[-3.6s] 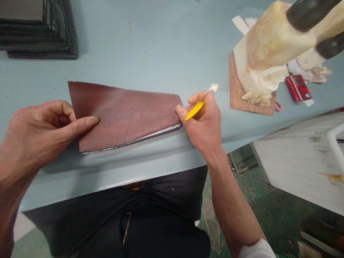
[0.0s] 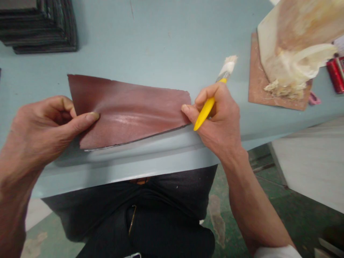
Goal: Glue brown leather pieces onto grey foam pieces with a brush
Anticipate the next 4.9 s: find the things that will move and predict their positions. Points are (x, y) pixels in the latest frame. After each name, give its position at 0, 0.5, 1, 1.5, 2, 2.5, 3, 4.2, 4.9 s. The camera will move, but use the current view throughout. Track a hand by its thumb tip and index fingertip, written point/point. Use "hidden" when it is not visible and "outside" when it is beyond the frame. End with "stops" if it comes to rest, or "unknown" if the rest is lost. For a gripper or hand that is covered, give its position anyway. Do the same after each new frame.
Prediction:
yellow-handled glue brush: (214, 97) (214, 98) (219, 94) (228, 83) (181, 78) (179, 77) (178, 75) (176, 76) (173, 84)
right hand: (183, 108)/(197, 106) (183, 109)/(197, 107) (183, 116)/(195, 105) (181, 106)/(195, 95) (149, 117)/(162, 105) (153, 117)/(163, 100) (153, 117)/(165, 100) (154, 116)/(162, 97) (149, 110)/(160, 101)

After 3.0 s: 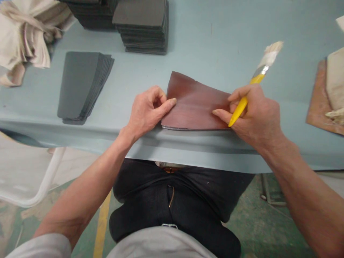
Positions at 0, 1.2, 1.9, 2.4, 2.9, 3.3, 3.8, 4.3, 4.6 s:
brown leather piece with grey foam backing: (196, 105) (197, 105) (197, 108) (205, 104) (200, 107) (197, 109) (196, 109) (203, 112) (204, 107)
yellow-handled glue brush: (255, 83) (252, 84) (242, 89) (240, 99) (237, 96) (237, 97) (235, 96) (235, 94) (237, 93)
left hand: (174, 101)/(161, 109) (171, 115)/(163, 108) (168, 113)/(180, 105) (175, 121)/(198, 121) (173, 118)/(193, 111) (170, 117)/(194, 98) (171, 109)/(186, 93) (202, 115)/(215, 100) (200, 113)/(207, 89)
right hand: (214, 113)/(228, 101) (214, 112)/(225, 98) (213, 106)/(221, 101) (219, 110)/(217, 116) (211, 115)/(217, 111) (213, 114)/(218, 108) (212, 114)/(216, 107) stops

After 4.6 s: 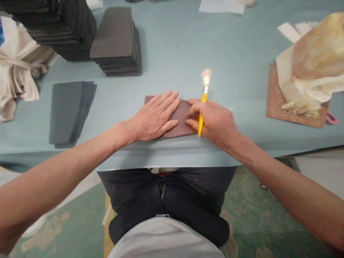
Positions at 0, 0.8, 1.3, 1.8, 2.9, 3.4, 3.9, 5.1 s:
brown leather piece with grey foam backing: (180, 117) (180, 115) (180, 113) (184, 118) (178, 119) (174, 119) (161, 113) (190, 118)
yellow-handled glue brush: (204, 102) (202, 101) (198, 108) (229, 85) (203, 93) (193, 102) (253, 98) (222, 97)
left hand: (176, 123)/(181, 101) (181, 123)/(180, 99) (177, 120)/(179, 100) (177, 120)/(179, 101) (171, 119)/(173, 101) (168, 119)/(168, 100) (206, 117)/(202, 97) (189, 113)/(184, 92)
right hand: (189, 121)/(189, 114) (187, 118)/(187, 112) (179, 122)/(181, 115) (208, 95)/(211, 83) (192, 102)/(191, 97) (181, 110)/(179, 105) (237, 98)/(232, 95) (205, 102)/(205, 96)

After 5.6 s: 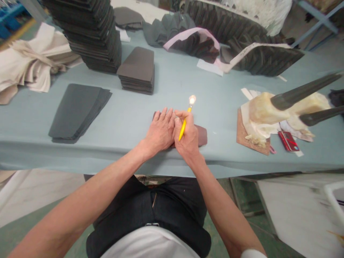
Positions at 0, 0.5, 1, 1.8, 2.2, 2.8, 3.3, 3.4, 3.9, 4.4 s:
brown leather piece with grey foam backing: (174, 133) (175, 132) (171, 133) (178, 132) (183, 130) (180, 131) (182, 125) (178, 125) (183, 119) (182, 115)
yellow-handled glue brush: (187, 118) (189, 123) (191, 126) (221, 136) (228, 128) (232, 121) (227, 125) (217, 124) (218, 118) (222, 116)
left hand: (174, 128)/(175, 115) (171, 126)/(167, 112) (164, 126)/(160, 112) (158, 121)/(154, 110) (176, 128)/(170, 106) (213, 122)/(207, 116) (216, 110)/(199, 110) (213, 105)/(199, 107) (171, 149)/(164, 121) (144, 131)/(153, 119)
right hand: (177, 120)/(176, 117) (180, 124)/(179, 121) (183, 127)/(182, 123) (207, 137)/(212, 134) (213, 127)/(217, 124) (216, 119)/(222, 117) (208, 119)/(217, 120) (203, 117)/(211, 120) (203, 112)/(213, 114) (204, 107)/(217, 111)

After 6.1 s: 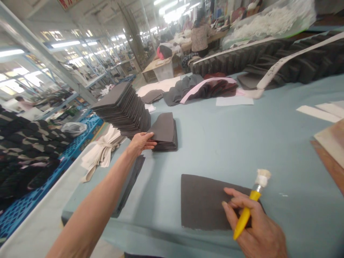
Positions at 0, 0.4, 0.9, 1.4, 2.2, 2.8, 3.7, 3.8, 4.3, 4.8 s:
yellow-handled glue brush: (252, 202) (254, 202) (255, 202) (248, 201) (247, 197) (246, 200) (248, 198) (246, 204) (290, 235) (293, 241)
leather piece with dark blue-grey back: (129, 183) (129, 183) (125, 181) (125, 179) (126, 176) (125, 173) (127, 180) (123, 180) (123, 187) (123, 187)
right hand: (226, 203)/(233, 202) (225, 208)/(235, 201) (227, 205)/(237, 195) (223, 205)/(230, 194) (223, 205)/(228, 196) (224, 206)/(227, 197) (225, 206)/(227, 196) (228, 209)/(229, 198) outside/(285, 223) (340, 242)/(303, 243)

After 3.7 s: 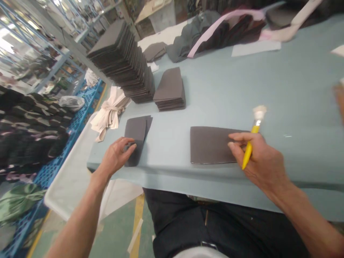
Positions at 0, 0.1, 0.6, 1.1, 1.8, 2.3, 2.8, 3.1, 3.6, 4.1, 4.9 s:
yellow-handled glue brush: (253, 136) (250, 140) (294, 143) (296, 145) (278, 153) (281, 157) (278, 159) (278, 160) (278, 154) (283, 152) (274, 139)
left hand: (135, 146)/(134, 144) (141, 147)/(140, 143) (206, 159)/(208, 151) (202, 165)/(203, 154) (217, 161)/(219, 166) (219, 165)/(219, 166) (214, 164)/(215, 166) (211, 161)/(214, 166) (203, 158)/(204, 168) (200, 184)/(194, 197) (200, 179)/(204, 176)
right hand: (229, 145)/(232, 139) (233, 145)/(233, 139) outside/(289, 140) outside/(302, 149) (329, 133)/(285, 152) (331, 145)/(286, 163) (309, 155)/(275, 165) (302, 158)/(273, 167) (317, 139)/(283, 156) (315, 139)/(284, 151) (273, 127)/(265, 140)

